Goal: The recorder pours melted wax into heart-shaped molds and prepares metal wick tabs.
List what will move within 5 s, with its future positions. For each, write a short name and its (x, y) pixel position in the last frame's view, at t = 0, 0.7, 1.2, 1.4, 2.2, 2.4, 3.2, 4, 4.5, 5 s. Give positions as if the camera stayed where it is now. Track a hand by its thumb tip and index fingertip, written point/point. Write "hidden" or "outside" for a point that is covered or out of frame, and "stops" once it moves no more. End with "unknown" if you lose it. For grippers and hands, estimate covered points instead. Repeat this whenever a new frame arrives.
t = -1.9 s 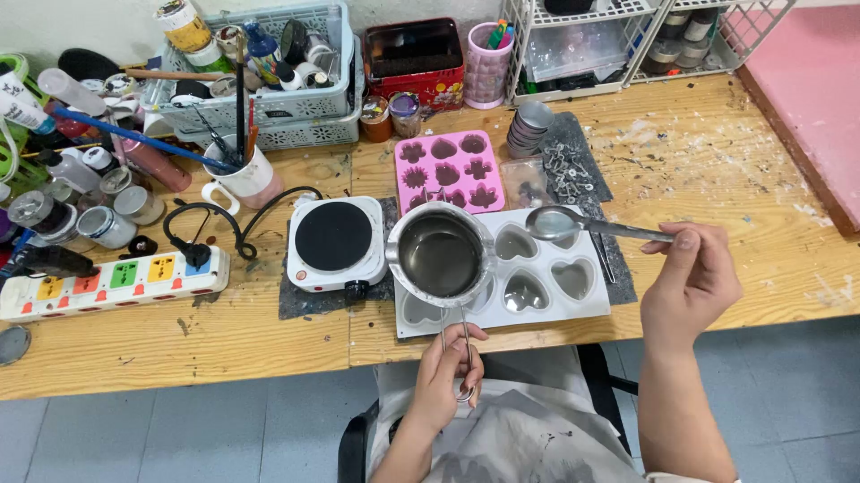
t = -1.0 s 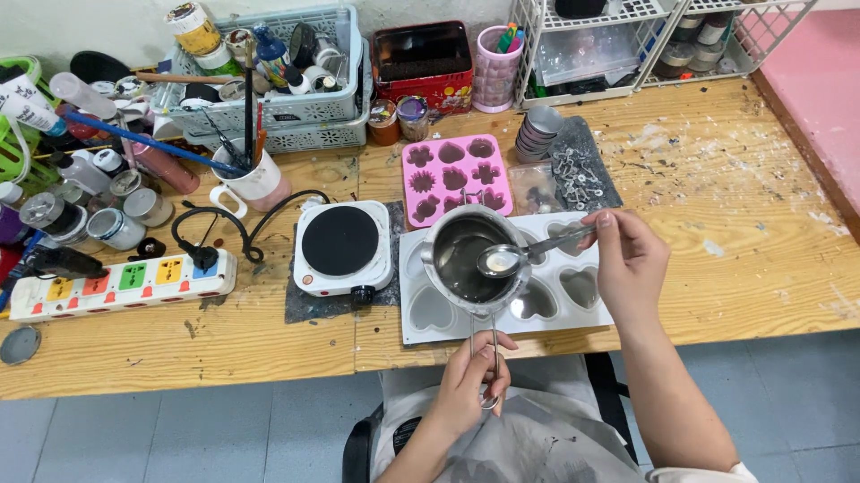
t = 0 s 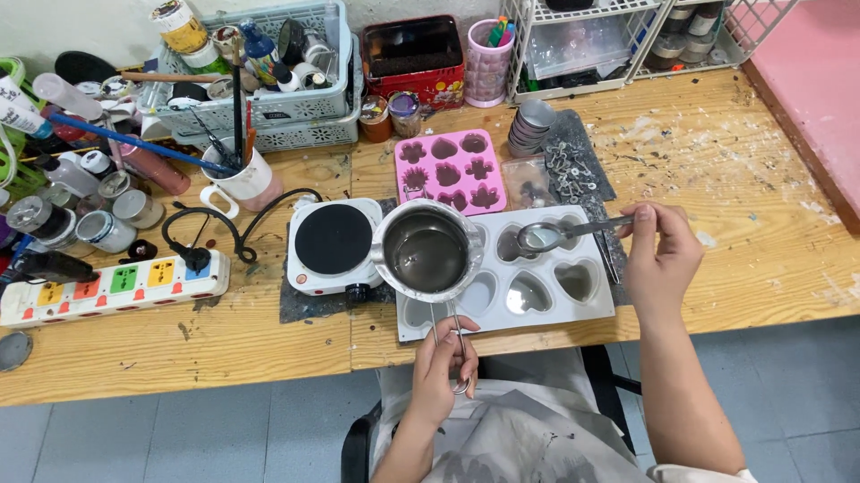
steel melting pot with wire handle: (426, 251) (419, 256) (446, 262) (462, 264) (470, 260) (440, 256) (409, 268) (429, 272) stops
metal spoon: (578, 229) (590, 266) (550, 242) (516, 258) (628, 259) (644, 263) (621, 245) (467, 270) (479, 262) (489, 258)
left hand: (449, 331)/(475, 330) (440, 340)/(467, 338) (459, 350)/(485, 350) (471, 352)/(497, 356) (476, 348)/(502, 352) (454, 343)/(480, 344) (430, 357)/(456, 354) (446, 362)/(472, 364) stops
right hand: (642, 208)/(628, 211) (644, 258)/(633, 260) (622, 247)/(606, 246) (556, 265)/(546, 260) (709, 238)/(688, 244) (706, 252)/(694, 253) (715, 247)/(691, 245) (507, 241)/(497, 244) (523, 228)/(514, 233) (541, 217)/(528, 222)

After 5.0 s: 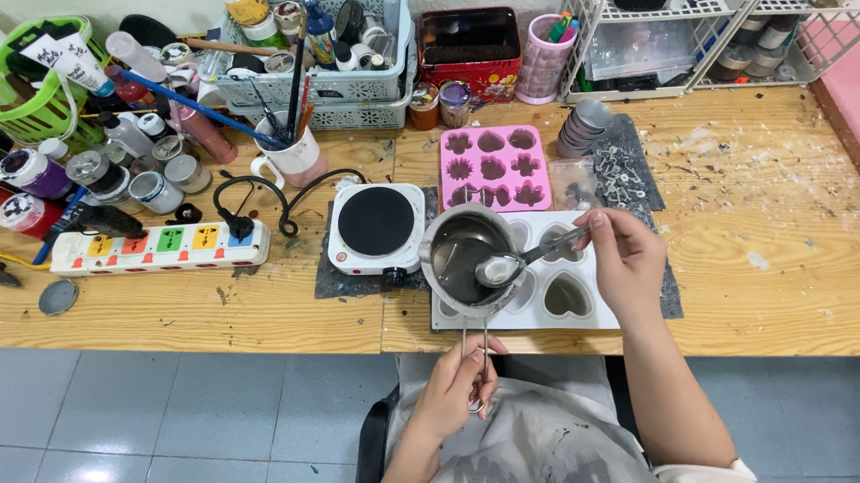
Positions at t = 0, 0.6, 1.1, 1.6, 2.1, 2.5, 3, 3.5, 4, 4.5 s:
steel melting pot with wire handle: (472, 259) (430, 251) (446, 254) (484, 261) (475, 259) (436, 253) (431, 252) (458, 254) (477, 256) (469, 250)
metal spoon: (535, 254) (569, 258) (577, 243) (519, 263) (540, 256) (565, 258) (561, 258) (574, 231) (514, 257) (526, 241)
left hand: (478, 352)/(503, 355) (447, 339)/(473, 336) (460, 345)/(485, 342) (490, 354)/(513, 359) (483, 351)/(506, 355) (458, 339)/(484, 336) (454, 337)/(480, 334) (471, 343)/(497, 342) (487, 346)/(510, 350) (480, 338)/(504, 340)
right hand: (595, 217)/(580, 221) (614, 240)/(603, 242) (640, 237)/(629, 235) (562, 244)/(552, 243) (602, 221)/(586, 226) (624, 228)/(610, 233) (590, 263)/(584, 260) (651, 223)/(634, 222) (550, 239)/(540, 237) (586, 207)/(572, 209)

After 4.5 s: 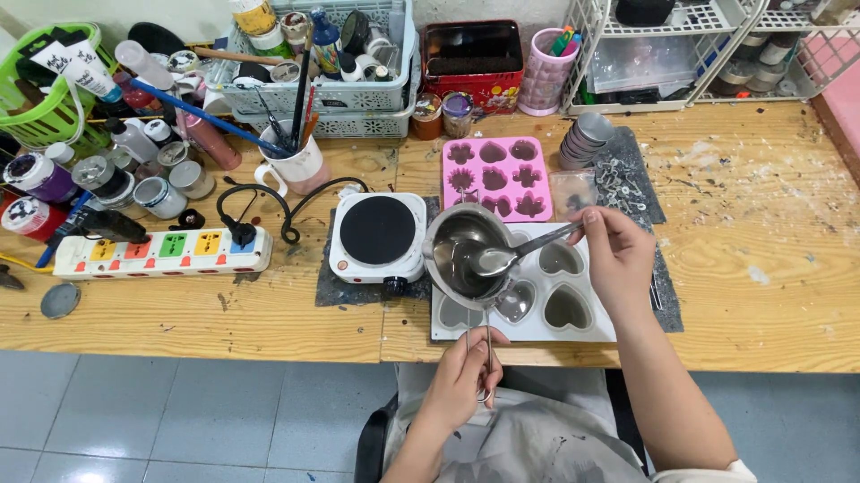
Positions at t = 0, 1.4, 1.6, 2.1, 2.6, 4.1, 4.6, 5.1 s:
steel melting pot with wire handle: (472, 255) (472, 252) (476, 252) (463, 251) (436, 247) (442, 249) (414, 248) (380, 248)
metal spoon: (528, 247) (510, 242) (513, 257) (538, 241) (566, 224) (483, 249) (488, 233) (505, 229)
left hand: (481, 343)/(505, 345) (481, 340)/(505, 340) (486, 341)/(510, 345) (477, 338)/(501, 337) (459, 332)/(483, 330) (458, 340)/(481, 341) (441, 335)/(463, 332) (416, 332)/(438, 325)
right hand: (588, 214)/(575, 216) (550, 246)/(542, 242) (554, 239)/(544, 239) (599, 213)/(585, 215) (611, 213)/(602, 210) (531, 219)/(520, 220) (543, 198)/(529, 198) (543, 212)/(535, 210)

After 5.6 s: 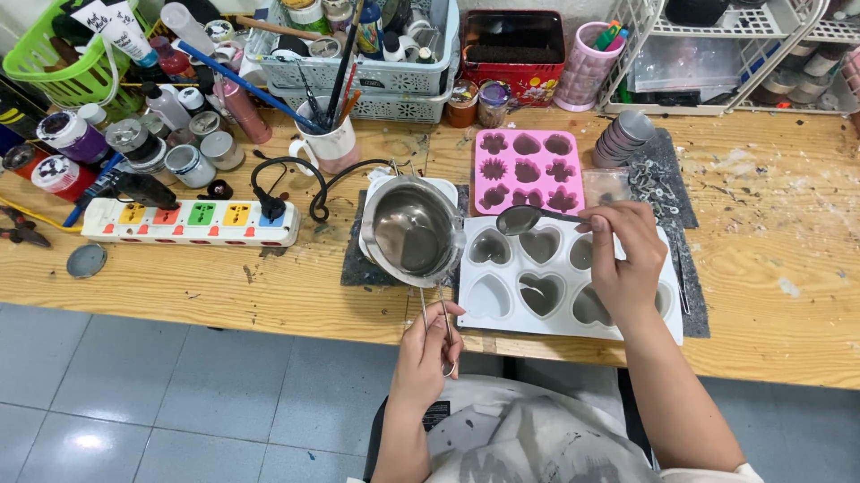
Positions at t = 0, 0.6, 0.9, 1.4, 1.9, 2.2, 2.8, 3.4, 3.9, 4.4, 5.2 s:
steel melting pot with wire handle: (413, 231) (430, 235) (446, 255) (471, 268) (489, 274) (465, 268) (491, 274) (490, 279) (485, 276) (464, 256) (445, 247)
metal spoon: (554, 216) (561, 224) (548, 246) (531, 280) (555, 294) (540, 281) (550, 294) (555, 312) (554, 307) (545, 283) (551, 276)
left hand: (440, 317)/(462, 314) (444, 330)/(467, 330) (438, 351)/(452, 363) (443, 369)/(443, 365) (445, 370)/(435, 361) (434, 361)/(434, 362) (434, 360)/(427, 349) (417, 350)/(408, 341) (412, 349)/(406, 338) (418, 345)/(417, 340) (441, 338)/(452, 358)
right hand: (594, 213)/(585, 212) (633, 218)/(616, 216) (617, 243)/(599, 240) (576, 291)/(567, 284) (586, 308)/(580, 299) (591, 302)/(580, 292) (569, 311)/(567, 299) (584, 334)/(573, 321) (599, 336)/(584, 325) (587, 324)/(588, 316) (592, 323)/(587, 314)

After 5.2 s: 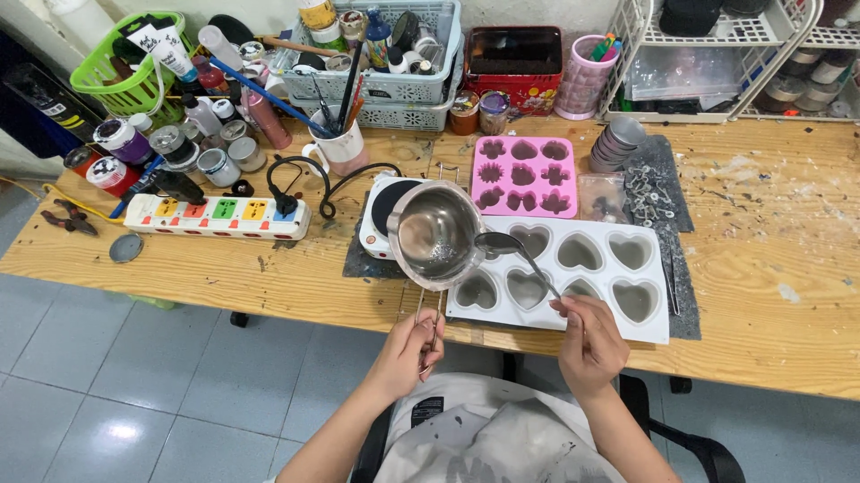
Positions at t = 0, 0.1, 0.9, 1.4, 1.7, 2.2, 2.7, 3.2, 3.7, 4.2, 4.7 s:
steel melting pot with wire handle: (435, 235) (438, 233) (438, 234) (453, 244) (462, 244) (474, 249) (474, 249) (477, 252) (474, 253) (457, 235) (449, 236)
metal spoon: (531, 262) (531, 261) (537, 274) (519, 268) (507, 281) (537, 267) (538, 275) (533, 279) (536, 282) (540, 269) (535, 275)
left hand: (428, 319)/(439, 338) (431, 319)/(442, 337) (430, 319)/(438, 335) (435, 335)/(440, 333) (438, 333)/(445, 331) (431, 330)/(433, 318) (426, 324)/(425, 315) (423, 321)/(418, 317) (421, 320)/(419, 313) (420, 317)/(426, 322) (420, 314)/(424, 322)
right hand: (568, 307)/(564, 297) (569, 304)/(564, 296) (584, 317)/(578, 312) (551, 310)/(550, 305) (546, 318)/(541, 313) (575, 301)/(570, 298) (588, 310)/(582, 310) (569, 306)/(568, 304) (587, 317)/(578, 312) (582, 307)/(575, 303) (575, 315)/(570, 312)

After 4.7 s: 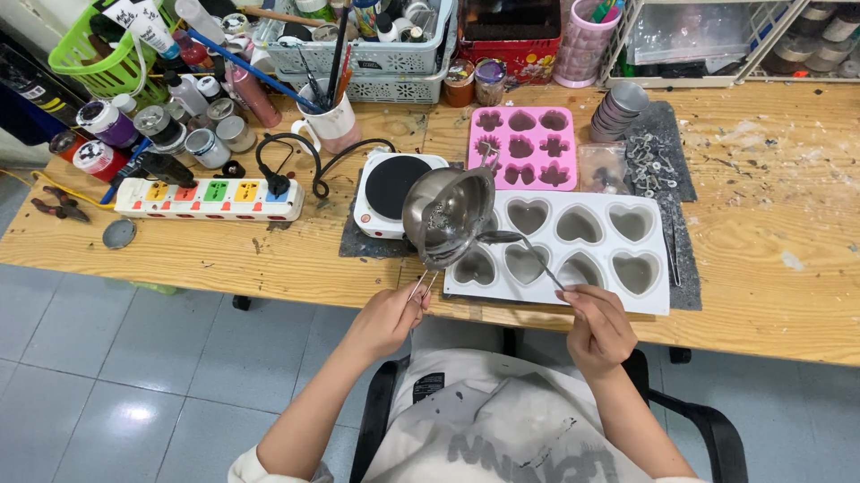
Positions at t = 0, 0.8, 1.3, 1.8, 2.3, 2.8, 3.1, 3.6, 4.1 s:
steel melting pot with wire handle: (446, 216) (442, 215) (441, 215) (443, 215) (397, 194) (384, 179) (393, 179) (401, 179) (402, 178)
metal spoon: (535, 254) (532, 264) (542, 256) (529, 256) (548, 251) (566, 208) (489, 165) (510, 181) (515, 188)
left hand: (418, 297)/(423, 305) (418, 296)/(423, 305) (415, 297)/(421, 305) (415, 302)/(421, 301) (391, 280)/(405, 294) (382, 254)/(397, 261) (391, 254)/(407, 261) (415, 248)/(436, 257) (424, 247)/(444, 255)
right hand: (577, 294)/(572, 291) (572, 299)/(567, 298) (580, 297)/(577, 295) (558, 290)/(556, 279) (592, 284)/(585, 278) (628, 239)/(620, 227) (544, 192)/(535, 176) (556, 188)/(548, 179) (566, 184)/(555, 178)

